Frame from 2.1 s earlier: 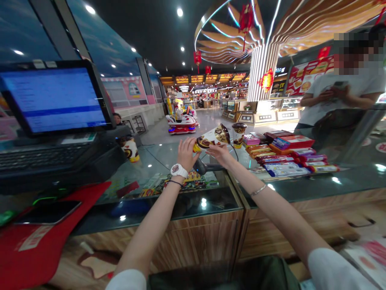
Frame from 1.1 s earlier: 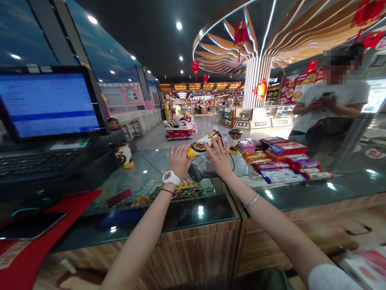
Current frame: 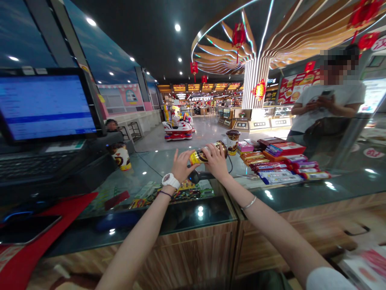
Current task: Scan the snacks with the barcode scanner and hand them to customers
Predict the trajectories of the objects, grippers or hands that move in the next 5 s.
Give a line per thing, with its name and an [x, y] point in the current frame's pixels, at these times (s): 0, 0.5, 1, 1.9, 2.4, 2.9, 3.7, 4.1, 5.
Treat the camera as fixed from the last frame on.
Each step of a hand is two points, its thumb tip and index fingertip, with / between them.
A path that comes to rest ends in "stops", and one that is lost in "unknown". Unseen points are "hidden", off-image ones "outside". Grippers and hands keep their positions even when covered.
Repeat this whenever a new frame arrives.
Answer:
white and yellow chocolate snack cup: [206, 154] [204, 156] [205, 156] [203, 157] [197, 156] [193, 155] [192, 154] [190, 153] [186, 153]
black handheld barcode scanner: [199, 176] [199, 176] [199, 176] [199, 176] [199, 176] [197, 176] [198, 175] [200, 166] [201, 165]
left hand: [198, 163]/[196, 151] [194, 164]/[197, 153] [196, 164]/[196, 152] [194, 165]/[193, 154] [187, 163]/[186, 153] [182, 163]/[181, 154] [182, 165]/[181, 157] [181, 164]/[178, 156] [177, 164]/[175, 157]
right hand: [206, 160]/[200, 149] [205, 163]/[200, 150] [205, 163]/[199, 151] [204, 163]/[195, 150] [203, 164]/[199, 153] [201, 179]/[197, 163] [206, 181]/[200, 173] [203, 173]/[203, 167] [202, 172]/[204, 167]

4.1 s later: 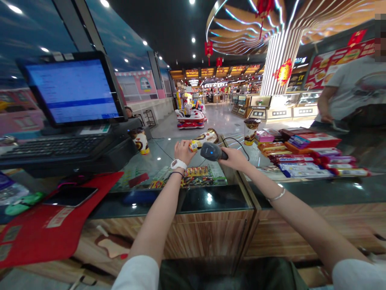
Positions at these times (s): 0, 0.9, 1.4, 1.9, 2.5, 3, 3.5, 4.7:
white and yellow chocolate snack cup: [204, 139] [200, 139] [201, 137] [202, 134] [195, 136] [166, 150] [150, 164] [137, 157]
black handheld barcode scanner: [215, 152] [215, 151] [216, 156] [217, 161] [223, 166] stops
left hand: [195, 150]/[192, 142] [192, 150]/[189, 143] [192, 149]/[188, 141] [195, 148]/[189, 140] [191, 155]/[183, 152] [163, 169]/[159, 162] [147, 183]/[146, 179] [138, 178]/[141, 168]
right hand: [218, 160]/[218, 154] [217, 159]/[219, 154] [220, 163]/[216, 154] [222, 167]/[216, 159] [188, 150]/[198, 145] [160, 165]/[172, 152] [155, 182]/[158, 164] [149, 180]/[142, 166]

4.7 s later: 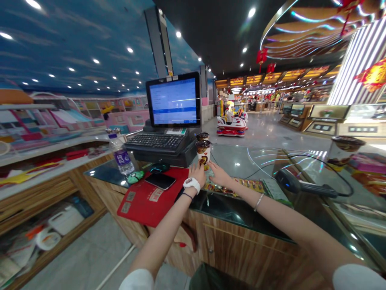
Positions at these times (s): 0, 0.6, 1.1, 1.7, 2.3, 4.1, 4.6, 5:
white and yellow chocolate snack cup: [203, 154] [199, 150] [199, 150] [198, 145] stops
white and yellow chocolate snack cup: [342, 152] [342, 152] [342, 152] [342, 152] [342, 152] [350, 149] [379, 171] [382, 173]
left hand: [203, 173]/[204, 164] [198, 170]/[199, 161] [198, 170]/[199, 161] [231, 167]/[233, 155] [327, 172]/[333, 159] [343, 161]/[344, 153] [359, 189]/[369, 169] [358, 194]/[365, 167]
right hand: [211, 177]/[205, 162] [205, 171]/[201, 158] [205, 171]/[201, 159] [244, 166]/[239, 149] [339, 170]/[338, 152] [354, 163]/[358, 147] [380, 191]/[385, 170] outside

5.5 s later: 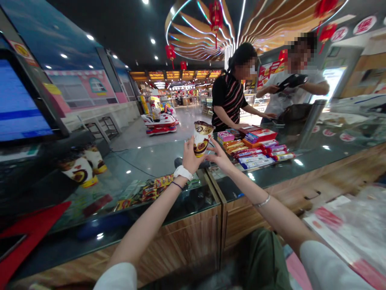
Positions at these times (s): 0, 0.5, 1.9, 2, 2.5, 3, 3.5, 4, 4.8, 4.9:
white and yellow chocolate snack cup: [202, 139] [165, 140] [170, 148] [170, 148] [172, 149] [171, 149] [172, 150] [172, 151] [169, 150] [168, 150]
left hand: [206, 155]/[194, 135] [169, 155]/[157, 142] [161, 160]/[155, 148] [161, 159]/[155, 147] [163, 162]/[155, 146] [160, 159]/[155, 147] [160, 160]/[155, 147] [161, 161]/[157, 148] [159, 161]/[155, 151] [158, 161]/[153, 151]
right hand: [207, 159]/[209, 138] [177, 156]/[173, 139] [176, 153]/[182, 134] [176, 156]/[182, 133] [178, 155]/[183, 135] [177, 159]/[184, 135] [178, 159]/[184, 136] [180, 157]/[183, 138] [187, 151]/[189, 134] [189, 154]/[188, 143]

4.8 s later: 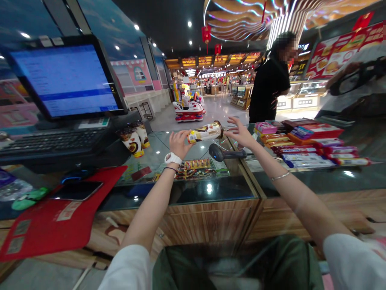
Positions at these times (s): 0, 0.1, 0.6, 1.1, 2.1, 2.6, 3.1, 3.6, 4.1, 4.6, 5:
white and yellow chocolate snack cup: [205, 132] [204, 132] [204, 134] [201, 132] [197, 133] [197, 133] [196, 131] [199, 131] [193, 131] [176, 143] [152, 147]
black handheld barcode scanner: [222, 153] [222, 153] [221, 154] [220, 152] [214, 145] [214, 145] [215, 148] [220, 150] [222, 156] stops
left hand: [194, 142]/[192, 132] [193, 142]/[190, 131] [194, 144]/[191, 134] [191, 143]/[188, 133] [188, 144]/[185, 135] [189, 145]/[186, 136] [187, 143]/[183, 134] [191, 144]/[186, 134] [187, 145]/[179, 137] [172, 162]/[165, 157] [150, 167]/[144, 158]
right hand: [223, 135]/[227, 119] [225, 139]/[224, 128] [225, 165]/[217, 149] [224, 160]/[220, 154] [212, 155]/[213, 145] [212, 154]/[213, 144] [220, 155]/[215, 145] [223, 157]/[218, 148] [220, 148]/[215, 137] [169, 160]/[176, 151] [145, 166]/[158, 149]

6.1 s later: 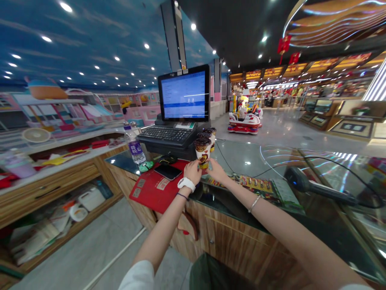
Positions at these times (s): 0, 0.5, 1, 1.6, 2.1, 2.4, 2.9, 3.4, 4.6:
left hand: [199, 169]/[202, 164] [193, 169]/[198, 162] [194, 168]/[198, 162] [222, 172]/[225, 158] [300, 191]/[311, 177] [383, 219]/outside outside outside [382, 182]/outside
right hand: [209, 171]/[205, 163] [206, 171]/[199, 162] [206, 171]/[200, 160] [237, 172]/[229, 155] [328, 197]/[324, 172] outside outside outside outside

